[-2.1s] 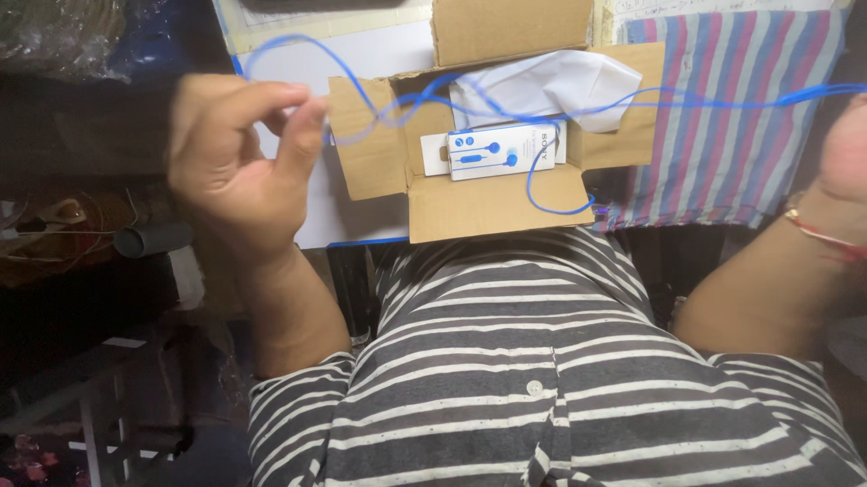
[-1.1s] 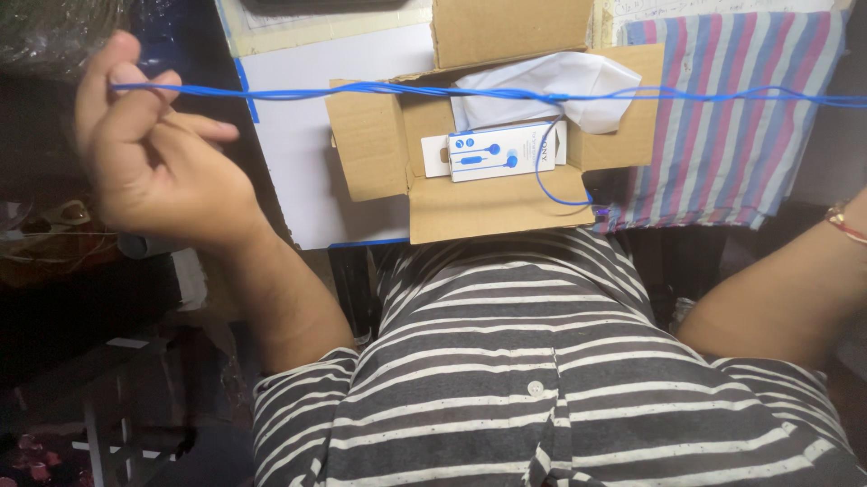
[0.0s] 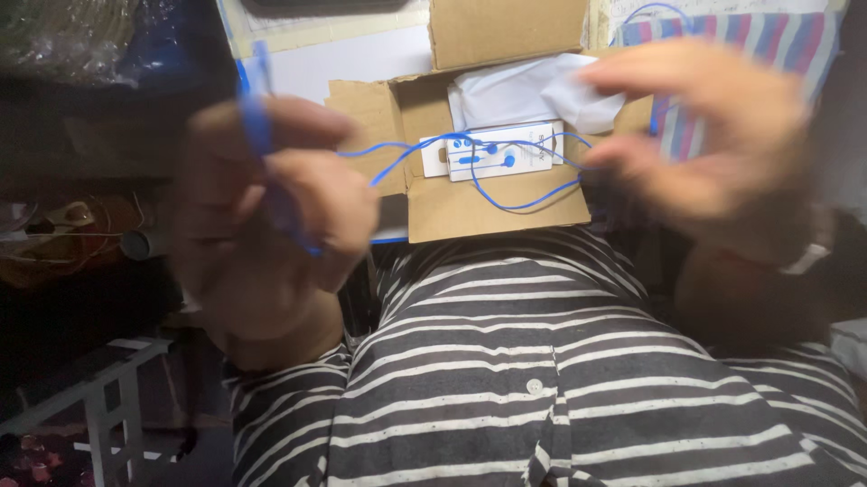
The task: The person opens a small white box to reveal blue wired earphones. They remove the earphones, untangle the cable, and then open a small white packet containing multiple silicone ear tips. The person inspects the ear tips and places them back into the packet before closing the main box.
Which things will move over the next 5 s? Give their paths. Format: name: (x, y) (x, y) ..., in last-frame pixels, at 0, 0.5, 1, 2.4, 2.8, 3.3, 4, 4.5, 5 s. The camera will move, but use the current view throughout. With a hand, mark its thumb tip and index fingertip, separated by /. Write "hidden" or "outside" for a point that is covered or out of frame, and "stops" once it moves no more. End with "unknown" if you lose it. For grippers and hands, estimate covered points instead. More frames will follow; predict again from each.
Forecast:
blue wired earphones: (440, 138) (488, 96) (537, 167) (460, 82) (442, 66) (401, 170) (451, 132) (533, 131) (518, 98)
left hand: (280, 197)/(318, 131) (416, 130)/(487, 162) (339, 89)/(387, 118) (17, 102)/(134, 131) (215, 279)/(223, 246) (271, 252)/(232, 249) (105, 122)/(78, 117) (452, 170)/(400, 59) (456, 83)/(458, 81)
right hand: (603, 136)/(613, 68) (532, 172)/(525, 97) (636, 130)/(615, 133) (852, 196)/(817, 178) (593, 286)/(561, 229) (525, 163)/(516, 145) (841, 143)/(818, 166) (663, 131)/(633, 161) (636, 112)/(616, 156)

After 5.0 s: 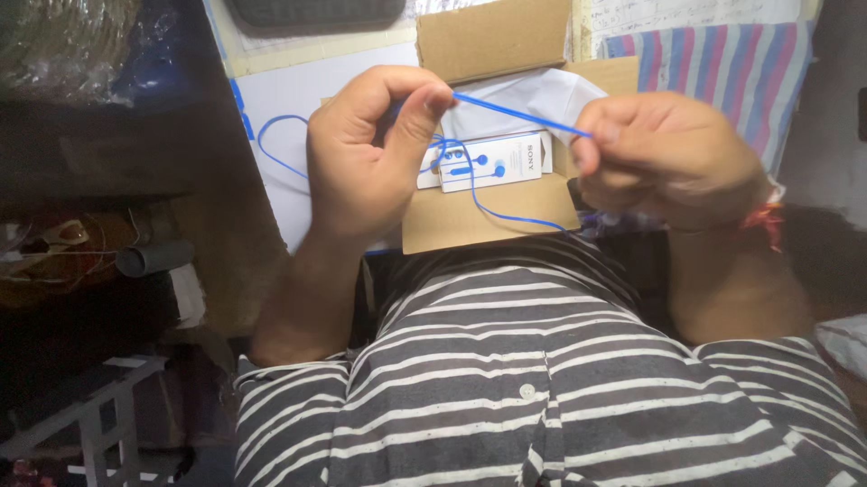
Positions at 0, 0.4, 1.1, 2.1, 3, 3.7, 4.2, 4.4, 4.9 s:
blue wired earphones: (501, 111) (578, 103) (551, 164) (548, 190) (554, 174) (663, 104) (550, 178) (591, 146) (564, 145)
left hand: (443, 97)/(445, 96) (514, 156)/(527, 113) (546, 173)/(533, 149) (549, 197)/(525, 171) (554, 200)/(522, 187) (511, 199)/(552, 160) (532, 142)/(559, 130) (510, 134)/(546, 88) (547, 190)/(557, 166)
right hand: (612, 122)/(595, 163) (809, 13)/(769, 45) (578, 161)/(536, 177) (571, 195)/(538, 211) (577, 189)/(551, 191) (770, 66)/(717, 77) (588, 192)/(552, 204) (644, 155)/(604, 168) (585, 161)/(569, 162)

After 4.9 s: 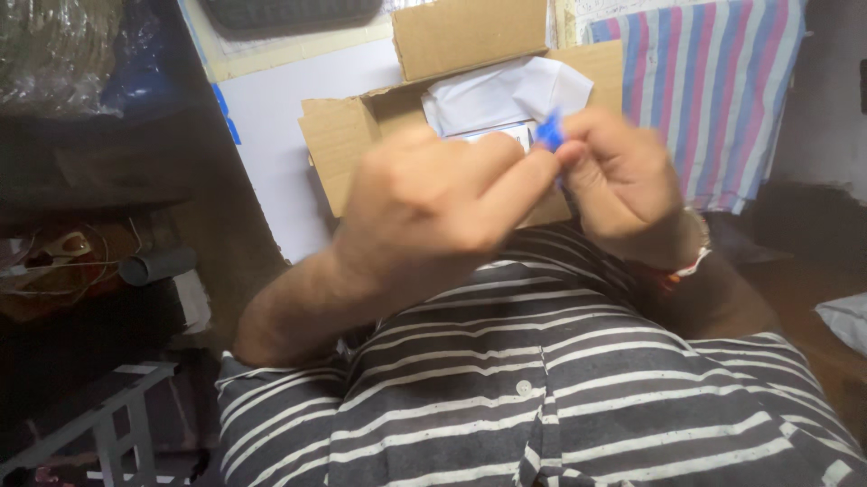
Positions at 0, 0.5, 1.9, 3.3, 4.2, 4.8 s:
blue wired earphones: (549, 133) (652, 105) (504, 146) (502, 156) (491, 184) (497, 187)
left hand: (530, 182)/(540, 157) (518, 193)/(552, 151) (482, 133)/(479, 116) (483, 131)/(480, 119) (452, 132)/(462, 120) (471, 151)/(474, 138)
right hand: (573, 148)/(558, 149) (690, 94)/(649, 95) (529, 197)/(533, 105) (509, 160)/(528, 126) (548, 172)/(535, 144) (540, 143)/(520, 133)

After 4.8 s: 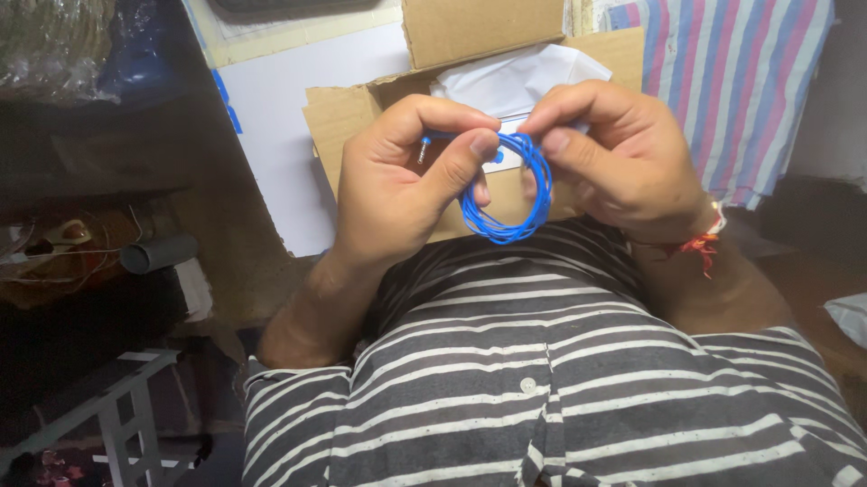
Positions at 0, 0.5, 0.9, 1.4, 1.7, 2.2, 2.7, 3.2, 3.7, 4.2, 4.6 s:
blue wired earphones: (507, 185) (499, 191) (500, 170) (496, 166) (513, 136) (504, 179) (516, 181) (519, 201) (639, 126) (633, 136) (616, 199)
small white packet: (522, 78) (522, 78) (522, 78) (522, 78) (522, 78) (522, 78) (522, 78) (522, 78) (522, 78) (546, 80) (523, 70)
left hand: (480, 147)/(484, 134) (485, 160)/(487, 136) (475, 155)/(493, 132) (489, 151)/(488, 109) (505, 154)/(491, 112) (477, 156)/(498, 127) (511, 182)/(507, 131) (503, 171)/(489, 132) (462, 117)/(446, 97) (458, 108)/(463, 51) (407, 114)/(401, 59)
right hand: (552, 140)/(532, 129) (533, 187)/(518, 165) (533, 165)/(526, 165) (527, 163)/(516, 126) (534, 120)/(535, 85) (522, 172)/(512, 149) (546, 150)/(519, 156) (527, 181)/(514, 155) (670, 102)/(670, 79) (665, 109)/(663, 91) (643, 181)/(623, 154)

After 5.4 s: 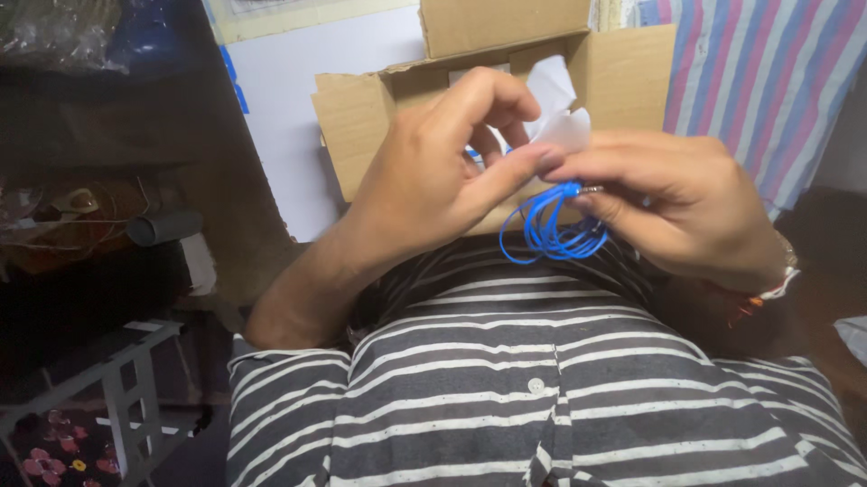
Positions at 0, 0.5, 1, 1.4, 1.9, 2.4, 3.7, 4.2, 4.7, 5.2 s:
blue wired earphones: (558, 223) (581, 216) (585, 205) (591, 270) (572, 126) hidden hidden hidden hidden hidden
small white packet: (549, 115) (550, 123) (583, 119) (566, 180) (484, 118) (488, 133) (514, 81) (612, 111) (627, 119) (599, 108)
left hand: (548, 154)/(530, 112) (537, 159)/(528, 127) (523, 149)/(523, 96) (534, 206)/(561, 107) (466, 136)/(468, 128) (490, 151)/(477, 137) (422, 99)/(410, 76) (560, 122)/(632, 37) (610, 143)/(687, 10) (607, 161)/outside
right hand: (588, 194)/(559, 167) (609, 191)/(602, 161) (612, 175)/(616, 147) (623, 216)/(600, 202) (595, 92)/(594, 71) (570, 119)/(552, 101) (599, 91)/(610, 69) (637, 55)/(555, 40) (628, 74)/(575, 61) (621, 68)/(572, 54)

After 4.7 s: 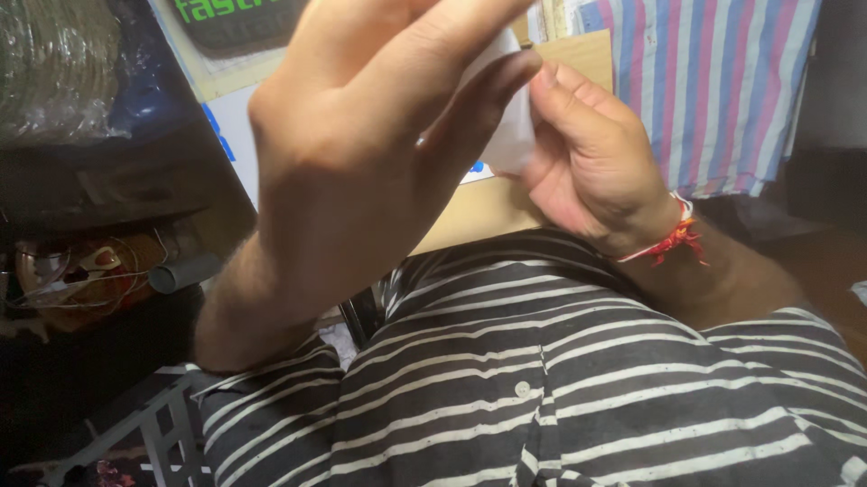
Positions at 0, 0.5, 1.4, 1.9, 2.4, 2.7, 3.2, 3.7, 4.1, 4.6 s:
small white packet: (508, 122) (481, 116) (510, 116) (513, 112) (516, 108) (519, 4) (512, 101) (433, 73) (409, 134) (345, 103)
silicone ear tips: hidden hidden hidden hidden hidden hidden (531, 136) (533, 136) (588, 110) (550, 146)
left hand: (512, 143)/(531, 12) (515, 161)/(501, 5) (492, 111)/(513, 80) (513, 118)/(538, 94) (484, 113)/(508, 87) (481, 110)/(507, 88) (446, 102)/(470, 83) (334, 88)/(349, 63) (353, 124)/(357, 99) (519, 179)/(504, 145)
right hand: (554, 65)/(501, 62) (546, 61)/(497, 56) (543, 63)/(494, 52) (535, 65)/(477, 53) (542, 62)/(504, 50) (540, 65)/(493, 51) (540, 59)/(485, 51) (571, 37)/(484, 68) (715, 12)/(556, 8) (704, 46)/(502, 55)

